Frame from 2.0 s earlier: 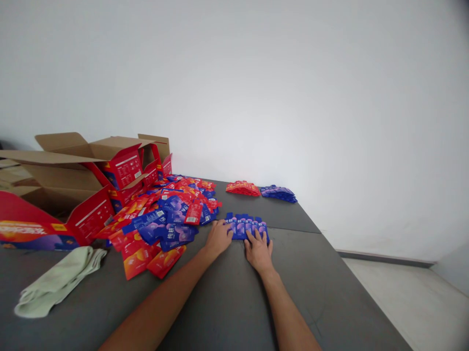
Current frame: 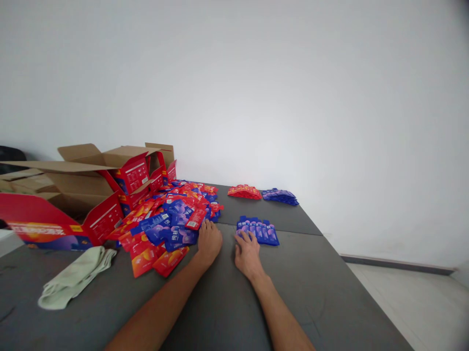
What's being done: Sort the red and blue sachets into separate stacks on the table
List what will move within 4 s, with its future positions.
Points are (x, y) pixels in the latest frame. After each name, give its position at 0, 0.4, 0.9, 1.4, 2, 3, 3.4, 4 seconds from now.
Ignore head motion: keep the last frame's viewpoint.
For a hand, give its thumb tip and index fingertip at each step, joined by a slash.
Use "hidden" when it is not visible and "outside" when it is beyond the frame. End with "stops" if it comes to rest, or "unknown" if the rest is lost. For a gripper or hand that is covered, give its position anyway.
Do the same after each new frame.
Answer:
blue sachet: (187, 237) (192, 234) (230, 227) (231, 229) (230, 235) (238, 228) stops
left hand: (219, 231)/(215, 222) (204, 230)/(207, 224) (229, 240)/(228, 234) (233, 245)/(232, 240) (229, 242)/(222, 230) (235, 236)/(238, 229) (217, 236)/(219, 232) (204, 229)/(205, 233)
right hand: (241, 249)/(235, 236) (240, 247)/(235, 237) (233, 239)/(233, 239) (235, 242)/(241, 247) (232, 242)/(234, 243) (249, 243)/(249, 232) (238, 245)/(236, 234) (233, 248)/(228, 240)

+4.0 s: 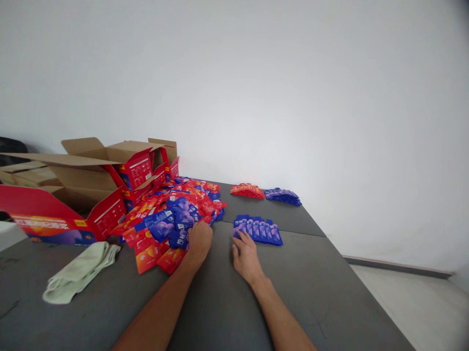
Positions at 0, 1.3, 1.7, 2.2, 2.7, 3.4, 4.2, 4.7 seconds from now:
blue sachet: (205, 221) (235, 224) (225, 226) (233, 228) (263, 224) (272, 231) (270, 229) (270, 233)
blue sachet: (182, 241) (182, 241) (182, 241) (182, 241) (182, 241) (182, 241) (182, 241) (197, 243)
left hand: (208, 228)/(208, 231) (237, 237)/(234, 237) (222, 228)/(222, 234) (237, 239)/(233, 235) (263, 233)/(257, 218) (273, 243)/(274, 234) (254, 241)/(255, 231) (206, 239)/(210, 235)
right hand: (237, 247)/(232, 239) (239, 239)/(240, 247) (232, 243)/(232, 237) (239, 239)/(242, 242) (267, 239)/(270, 228) (280, 246)/(280, 238) (263, 242)/(262, 231) (210, 254)/(206, 244)

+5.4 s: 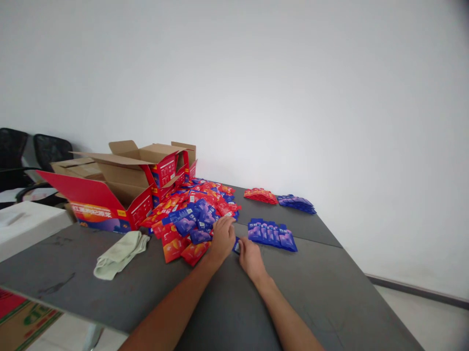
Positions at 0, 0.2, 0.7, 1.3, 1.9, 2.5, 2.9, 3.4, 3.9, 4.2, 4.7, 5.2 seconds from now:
blue sachet: (237, 246) (245, 239) (246, 238) (243, 235) (262, 233) (278, 233) stops
red sachet: (227, 217) (228, 221) (229, 223) (226, 228) stops
blue sachet: (201, 236) (201, 236) (201, 236) (201, 236) (201, 236) (201, 236) (201, 236) (201, 236) (201, 236) (200, 234) (200, 231) (219, 230)
left hand: (230, 227)/(237, 221) (231, 222)/(231, 216) (235, 221)/(234, 227) (243, 233)/(242, 234) (261, 244)/(259, 235) unknown
right hand: (242, 242)/(237, 245) (257, 240)/(252, 244) (254, 243)/(254, 246) (251, 246)/(248, 239) (276, 237)/(270, 236) (291, 250)/(287, 238) (289, 252)/(288, 238) (279, 245)/(276, 233) (238, 242)/(234, 234) (221, 247)/(216, 236) (223, 249)/(218, 232) (226, 239)/(222, 236)

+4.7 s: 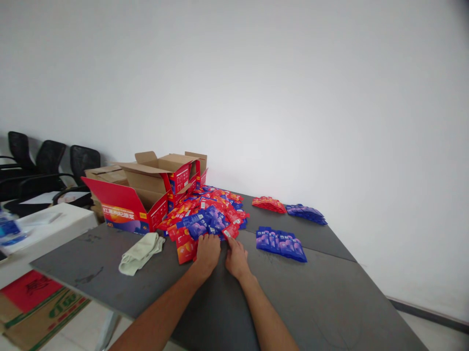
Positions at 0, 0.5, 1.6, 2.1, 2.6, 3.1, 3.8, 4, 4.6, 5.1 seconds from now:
blue sachet: (210, 235) (228, 235) (260, 233) (271, 233) (281, 235) (279, 237) stops
blue sachet: hidden hidden (220, 221) (220, 221) (220, 221) (220, 221) (217, 218) (216, 217) (214, 220) (240, 229)
left hand: (216, 242)/(217, 241) (219, 233)/(223, 238) (265, 246)/(266, 243) (268, 235)/(265, 229) (278, 250)/(279, 239) (279, 252)/(280, 242) (230, 230)/(231, 225) (221, 230)/(223, 222) (220, 229)/(221, 230) (238, 230)/(236, 238)
right hand: (232, 254)/(227, 237) (235, 244)/(232, 241) (266, 248)/(262, 244) (277, 246)/(276, 237) (287, 251)/(284, 244) (286, 255)/(284, 245) (237, 244)/(235, 232) (229, 244)/(228, 233) (229, 250)/(228, 239) (243, 238)/(242, 245)

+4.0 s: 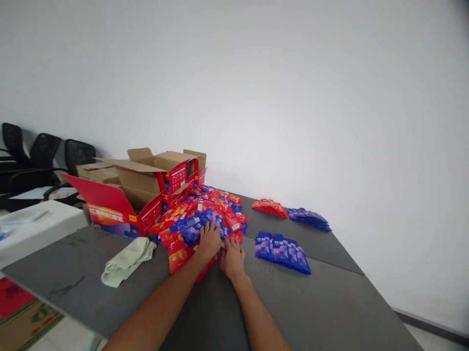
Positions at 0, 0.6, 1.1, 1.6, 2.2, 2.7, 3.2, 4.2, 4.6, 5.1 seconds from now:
blue sachet: (213, 221) (210, 226) (239, 238) (246, 239) (251, 239) (271, 244) stops
left hand: (218, 236)/(221, 226) (217, 236)/(218, 236) (236, 238)/(235, 246) (243, 247)/(240, 246) (248, 239)/(246, 239) (267, 256)/(267, 243) (268, 257)/(267, 246) (265, 259)/(269, 247) (251, 254)/(254, 246) (224, 249)/(223, 242)
right hand: (226, 251)/(226, 239) (226, 259)/(225, 246) (242, 247)/(240, 255) (247, 252)/(249, 261) (253, 258)/(254, 243) (277, 257)/(276, 247) (278, 261)/(275, 249) (277, 258)/(275, 249) (263, 257)/(259, 247) (239, 265)/(233, 249)

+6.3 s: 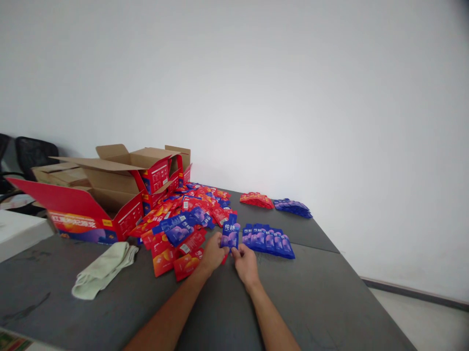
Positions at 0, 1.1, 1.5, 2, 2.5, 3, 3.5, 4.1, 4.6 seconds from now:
blue sachet: (231, 233) (267, 234) (274, 236) (272, 237) (270, 237) hidden hidden hidden hidden
blue sachet: (179, 232) (179, 232) (179, 232) (179, 232) (179, 232) (179, 232) (177, 233) (215, 243) (248, 237)
left hand: (229, 249)/(228, 242) (266, 243)/(265, 237) (273, 250)/(271, 238) (270, 250)/(268, 238) (244, 244)/(244, 234) (200, 235)/(200, 226) (187, 233)/(188, 223) unknown
right hand: (234, 247)/(236, 256) (271, 248)/(272, 235) (283, 251)/(280, 240) (280, 252)/(280, 239) (254, 247)/(253, 235) (214, 240)/(213, 230) (205, 243)/(202, 235) (220, 246)/(221, 252) (257, 245)/(256, 246)

